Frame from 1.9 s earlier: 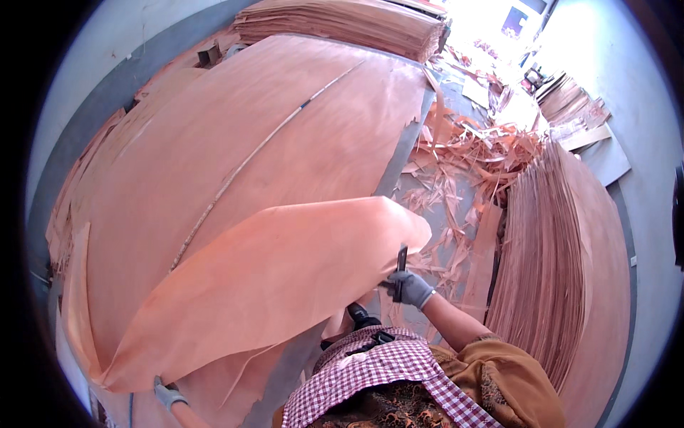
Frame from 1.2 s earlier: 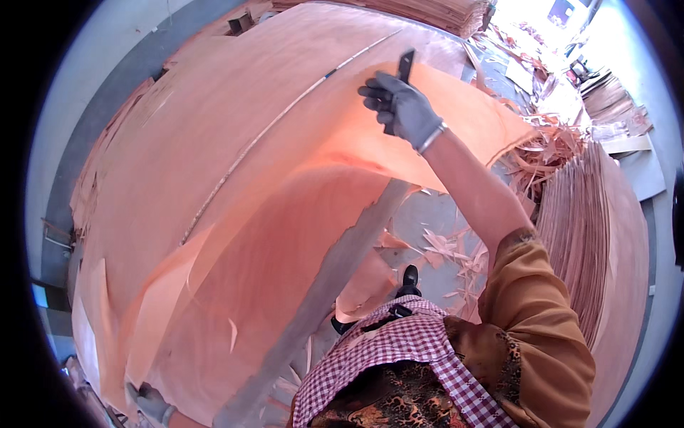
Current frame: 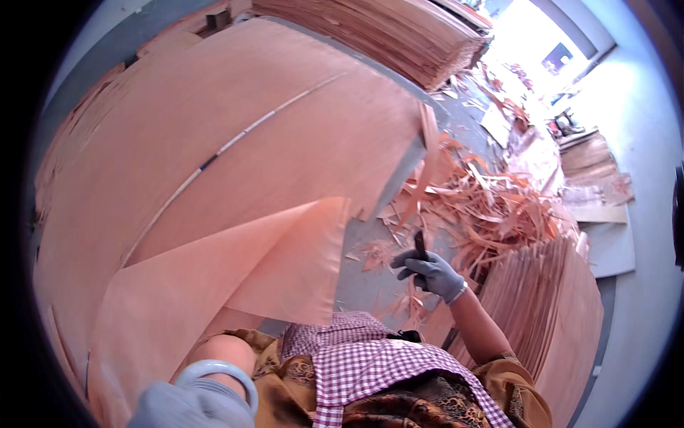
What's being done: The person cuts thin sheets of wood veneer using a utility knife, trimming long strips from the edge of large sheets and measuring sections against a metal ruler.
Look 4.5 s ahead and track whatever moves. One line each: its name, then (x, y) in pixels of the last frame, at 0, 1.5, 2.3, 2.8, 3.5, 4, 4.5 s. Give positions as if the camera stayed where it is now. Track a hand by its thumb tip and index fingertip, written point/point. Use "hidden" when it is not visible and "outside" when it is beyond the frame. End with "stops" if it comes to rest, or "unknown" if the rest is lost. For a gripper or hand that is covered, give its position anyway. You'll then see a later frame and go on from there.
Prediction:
long thin veneer sheet: (176, 294) (220, 268) (159, 307) (283, 180) (320, 175) (314, 181) (323, 169)
black utility knife: (420, 249) (423, 194) (371, 81) (437, 127) (448, 140) (427, 138) (442, 129)
left hand: outside (345, 177)/(337, 166) (189, 310)/(205, 314) (247, 297)/(243, 294) (309, 250)/(313, 245) (266, 303)/(267, 298) (291, 279)/(294, 280)
right hand: (409, 261)/(399, 261) (427, 203)/(423, 205) (364, 98)/(361, 96) (436, 131)/(433, 125) (439, 142)/(440, 146) (419, 147)/(422, 145) (434, 136)/(435, 129)

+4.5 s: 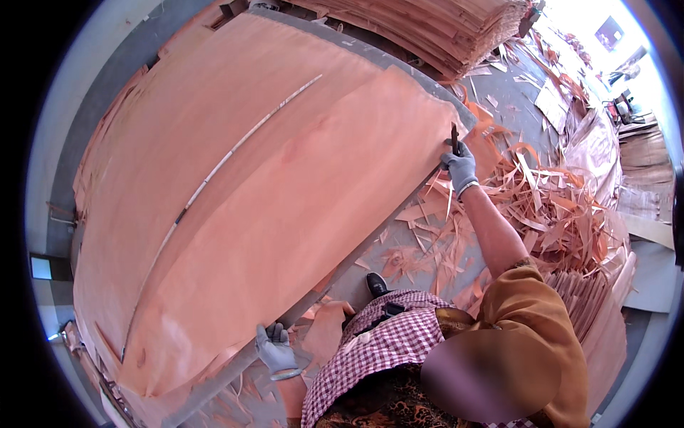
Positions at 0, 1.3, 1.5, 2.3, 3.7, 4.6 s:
long thin veneer sheet: (262, 241) (151, 401) (147, 400) (129, 401) (168, 367) (172, 363)
black utility knife: (454, 141) (203, 380) (185, 393) (153, 389) (187, 398) (194, 400)
left hand: (256, 327)/(262, 325) outside outside (166, 416)/(166, 410) (159, 410)/(164, 408) (173, 419)/(174, 418)
right hand: (442, 152)/(445, 141) (208, 382)/(200, 380) (190, 395)/(183, 392) (155, 389)/(149, 388) (193, 400)/(189, 396) (202, 403)/(198, 399)

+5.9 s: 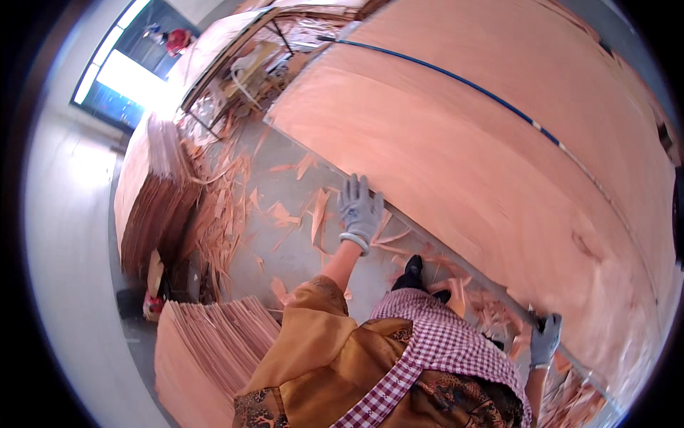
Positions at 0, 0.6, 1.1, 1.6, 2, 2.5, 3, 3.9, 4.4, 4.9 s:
long thin veneer sheet: (513, 203) (498, 193) (487, 203) (459, 174) (405, 153) (372, 134) (362, 132) (510, 232) stops
black utility knife: (538, 321) (537, 326) (415, 238) (386, 213) (369, 223) (374, 203) (367, 200) (277, 123) (295, 134) (345, 156)
left hand: (378, 197)/(361, 178) (346, 173)/(338, 155) (282, 144)/(277, 130) (268, 141)/(266, 128) (259, 157)/(260, 152) (277, 131)/(274, 135) (273, 130)/(269, 133) (271, 135)/(268, 127) (265, 139)/(265, 131) (320, 158)/(323, 137)
right hand: (536, 327)/(545, 321) (533, 323)/(536, 315) (415, 254)/(422, 242) (390, 228)/(397, 215) (373, 232)/(372, 214) (374, 213)/(375, 197) (369, 207)/(369, 193) (281, 128)/(289, 129) (306, 142)/(311, 142) (360, 174)/(364, 172)

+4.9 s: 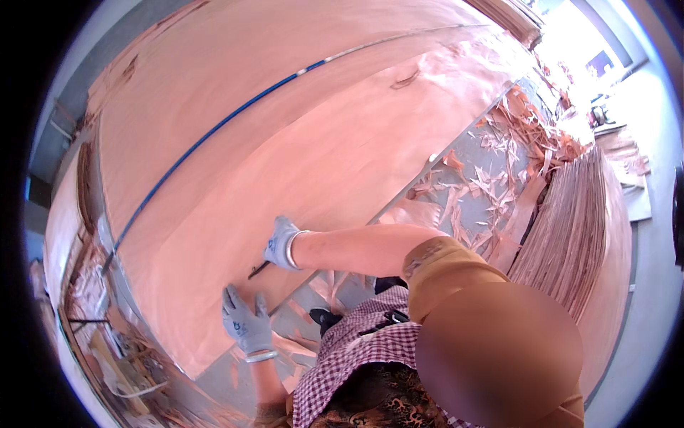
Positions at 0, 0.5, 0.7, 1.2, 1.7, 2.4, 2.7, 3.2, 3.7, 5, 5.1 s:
black utility knife: (260, 269) (390, 138) (388, 139) (454, 91) (467, 78) (494, 61) (502, 56) (509, 51) (520, 47) (475, 13) (473, 14)
left hand: (254, 301)/(228, 291) (258, 267)/(241, 255) (383, 159)/(365, 143) (378, 183)/(352, 161) (468, 88)/(455, 76) (493, 75)/(482, 63) (495, 79)/(483, 66) (515, 56)/(508, 49) (514, 61)/(506, 52) (519, 49)/(513, 44) (520, 47)/(514, 41)
right hand: (286, 256)/(284, 252) (410, 137)/(405, 137) (407, 138)/(401, 136) (467, 90)/(460, 90) (478, 80)/(472, 80) (501, 66)/(496, 65) (508, 57)/(505, 57) (515, 54)/(512, 54) (522, 47)/(521, 47) (477, 14)/(476, 15) (475, 14)/(475, 16)

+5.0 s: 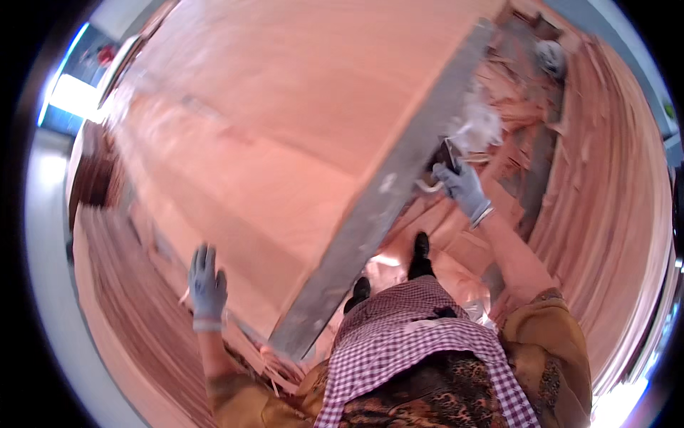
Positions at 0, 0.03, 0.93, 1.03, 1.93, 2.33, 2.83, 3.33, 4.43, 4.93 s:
black utility knife: (451, 157) (459, 162) (516, 117) (527, 170) (483, 161) (500, 171) (475, 169) (420, 231) (284, 276) (222, 247)
long white tape strip: hidden hidden (494, 127) (506, 151) (455, 157) (381, 236) (401, 238) hidden (286, 297) (258, 261)
small wooden-handled brush: (440, 164) (440, 164) (440, 164) (443, 165) (465, 170) (460, 170) (452, 166) hidden hidden hidden
left hand: (223, 272)/(218, 248) (223, 277)/(222, 253) (450, 180)/(452, 153) (500, 178)/(502, 142) (470, 195)/(474, 188) (415, 182)/(405, 177) (386, 280)/(381, 283) (370, 347)/(368, 343) (288, 321)/(264, 305) (245, 296)/(224, 282)
right hand: (445, 165)/(448, 169) (456, 167)/(456, 172) (504, 135)/(496, 129) (525, 178)/(511, 171) (480, 170)/(471, 165) (491, 177)/(482, 171) (477, 172)/(470, 165) (422, 246)/(408, 242) (295, 294)/(298, 288) (229, 261)/(232, 258)

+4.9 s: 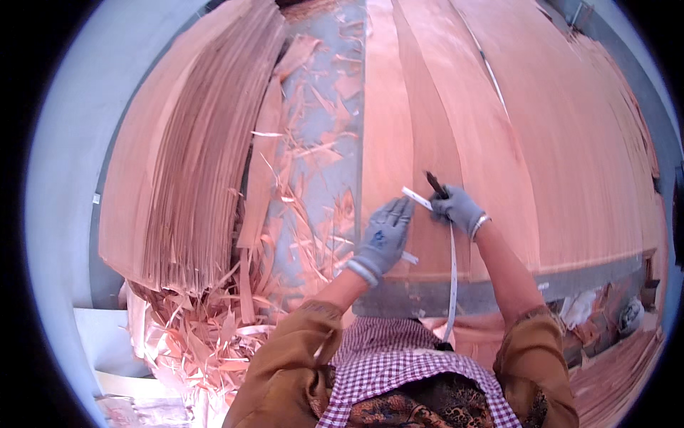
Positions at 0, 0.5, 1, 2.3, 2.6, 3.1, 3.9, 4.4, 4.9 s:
black utility knife: (437, 187) (412, 223) (280, 208) (413, 113) (394, 80) (411, 57) (392, 21) (403, 22) (403, 25)
long white tape strip: (450, 230) (392, 230) (265, 206) (385, 116) (385, 80) (383, 68) (377, 24) (381, 28) (376, 31)
left hand: (409, 235)/(410, 207) (413, 227)/(419, 201) (264, 235)/(269, 228) (393, 103)/(412, 103) (393, 99)/(409, 101) (389, 53)/(401, 48) (377, 26)/(387, 22) (379, 25)/(391, 21) (387, 24)/(398, 22)
right hand: (431, 202)/(431, 201) (398, 235)/(401, 235) (271, 214)/(275, 209) (398, 110)/(399, 117) (382, 77)/(383, 85) (401, 56)/(402, 62) (382, 19)/(385, 26) (396, 22)/(396, 25) (393, 25)/(393, 29)

